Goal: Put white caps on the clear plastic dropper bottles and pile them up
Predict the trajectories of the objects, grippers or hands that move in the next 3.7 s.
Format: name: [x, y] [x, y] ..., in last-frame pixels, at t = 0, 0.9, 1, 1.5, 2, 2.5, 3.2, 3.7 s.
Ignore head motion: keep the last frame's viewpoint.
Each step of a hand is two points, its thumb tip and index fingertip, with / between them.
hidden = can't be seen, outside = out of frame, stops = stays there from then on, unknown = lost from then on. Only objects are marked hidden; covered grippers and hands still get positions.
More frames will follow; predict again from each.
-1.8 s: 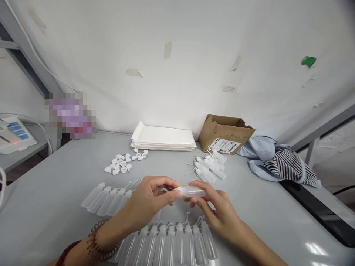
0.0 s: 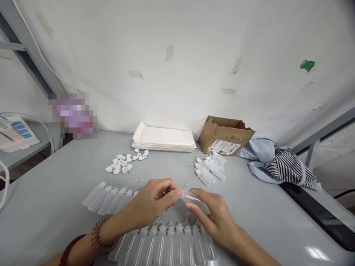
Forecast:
clear plastic dropper bottle: [192, 197] [193, 198] [192, 197] [189, 208] [191, 201] [187, 203] [187, 198] [215, 166]
white bottle cap: [181, 194] [182, 195] [181, 195] [180, 206] [180, 200] [179, 202] [181, 197] hidden
left hand: [183, 190]/[176, 204] [182, 194]/[175, 211] [181, 196]/[175, 209] [185, 198]/[176, 226] [184, 204]/[174, 215] [182, 191]/[176, 220] [178, 201]/[183, 202] [134, 160]/[133, 163]
right hand: [189, 202]/[187, 203] [193, 203]/[186, 202] [193, 200]/[186, 203] [198, 212]/[186, 202] [195, 206]/[185, 197] [194, 212]/[186, 198] [188, 201]/[183, 207] [213, 169]/[209, 161]

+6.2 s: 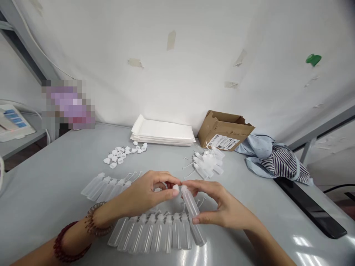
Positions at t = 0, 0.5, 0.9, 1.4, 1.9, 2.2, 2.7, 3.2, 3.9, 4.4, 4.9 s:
clear plastic dropper bottle: [190, 202] [190, 202] [188, 202] [188, 195] [187, 189] [186, 188] [186, 184] [186, 187] stops
left hand: [179, 189]/[184, 186] [180, 191]/[182, 190] [180, 192]/[184, 195] [180, 192]/[180, 200] [180, 189]/[182, 191] [176, 190]/[181, 188] [180, 187]/[177, 173] [180, 184]/[174, 200] [176, 190]/[174, 194] [179, 179]/[175, 202] [179, 185]/[174, 201]
right hand: [193, 226]/[182, 184] [196, 224]/[182, 185] [197, 220]/[183, 190] [200, 201]/[189, 199] [193, 191]/[181, 184] [192, 183]/[184, 196] [189, 188]/[185, 192] [189, 193]/[185, 184] [187, 191]/[190, 200] [191, 190]/[188, 184] [190, 192]/[188, 188]

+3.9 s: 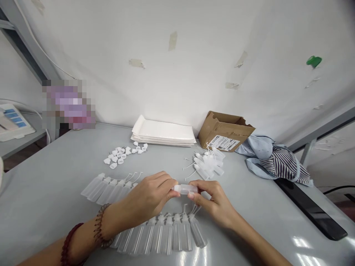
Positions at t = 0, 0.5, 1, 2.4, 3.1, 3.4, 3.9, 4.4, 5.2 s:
clear plastic dropper bottle: [188, 190] [188, 188] [188, 189] [189, 188] [188, 188] [188, 188] [186, 190] [213, 158] hidden
white bottle cap: [177, 189] [176, 187] [177, 188] [178, 188] [175, 188] [179, 189] [180, 186] [208, 153] hidden
left hand: [177, 191]/[175, 195] [180, 180]/[176, 203] [180, 186]/[175, 202] [179, 188]/[177, 200] [179, 185]/[173, 203] [180, 188]/[173, 206] [173, 188]/[180, 190] [140, 154]/[144, 149] [141, 154]/[143, 156]
right hand: [188, 191]/[190, 201] [192, 191]/[189, 185] [191, 193]/[189, 189] [195, 189]/[189, 191] [195, 192]/[188, 188] [197, 186]/[189, 192] [188, 190]/[190, 205] [215, 158]/[214, 167] [208, 175]/[208, 174]

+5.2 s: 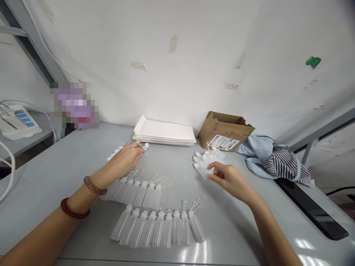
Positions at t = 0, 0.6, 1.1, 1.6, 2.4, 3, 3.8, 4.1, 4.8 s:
clear plastic dropper bottle: [196, 228] [196, 228] [197, 225] [189, 193] [179, 196] [180, 197] [184, 205] [183, 204] [185, 191]
white bottle cap: hidden hidden [140, 156] [171, 174] [175, 178] [174, 182] [177, 190] [176, 190] [175, 184]
left hand: [142, 153]/[144, 155] [139, 157]/[144, 159] [138, 156]/[144, 157] [174, 173]/[176, 168] [177, 176]/[176, 175] [177, 178]/[176, 181] [180, 189]/[177, 189] [179, 187]/[177, 189] [179, 181]/[174, 183]
right hand: [207, 173]/[208, 172] [207, 250]/[189, 211] [205, 244]/[189, 212] [189, 207]/[184, 174] [182, 212]/[175, 182] [185, 209]/[177, 187] [186, 224]/[182, 198] [186, 220]/[181, 199] [191, 204]/[183, 195]

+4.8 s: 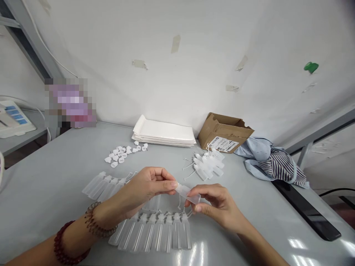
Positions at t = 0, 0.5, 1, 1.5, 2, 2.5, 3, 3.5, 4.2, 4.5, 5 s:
clear plastic dropper bottle: [188, 194] [191, 189] [190, 197] [187, 192] [187, 193] [189, 189] [189, 192] [192, 191] [193, 188] [191, 192] [190, 192]
left hand: [181, 183]/[176, 185] [182, 185]/[172, 186] [178, 190]/[175, 200] [181, 189]/[182, 174] [178, 188]/[170, 197] [179, 190]/[181, 190] [182, 183]/[174, 207] [181, 191]/[181, 196] [180, 190]/[185, 189] [182, 179]/[176, 205] [183, 186]/[173, 206]
right hand: [193, 207]/[185, 198] [196, 190]/[184, 190] [193, 193]/[190, 208] [190, 196]/[187, 201] [189, 200]/[189, 195] [192, 190]/[190, 194] [194, 198]/[191, 190] [198, 196]/[193, 188] [197, 188]/[190, 190] [196, 197]/[191, 188] [195, 197]/[189, 188]

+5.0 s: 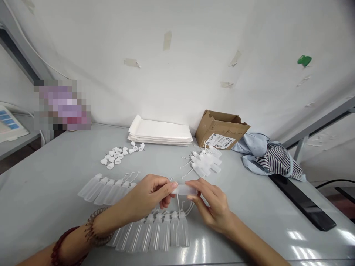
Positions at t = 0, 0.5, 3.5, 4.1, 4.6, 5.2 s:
clear plastic dropper bottle: [184, 231] [184, 231] [184, 231] [185, 231] [185, 211] [181, 198]
white bottle cap: hidden hidden [122, 157] [131, 159] [157, 169] [174, 177]
left hand: [179, 184]/[169, 205] [177, 187]/[173, 196] [122, 158]/[118, 161] [132, 161]/[129, 164] [160, 168]/[157, 175] [176, 176]/[175, 178]
right hand: [191, 195]/[185, 186] [189, 190]/[183, 186] [185, 239]/[183, 209] [183, 262]/[186, 223] [189, 231]/[180, 198] [182, 217]/[179, 179]

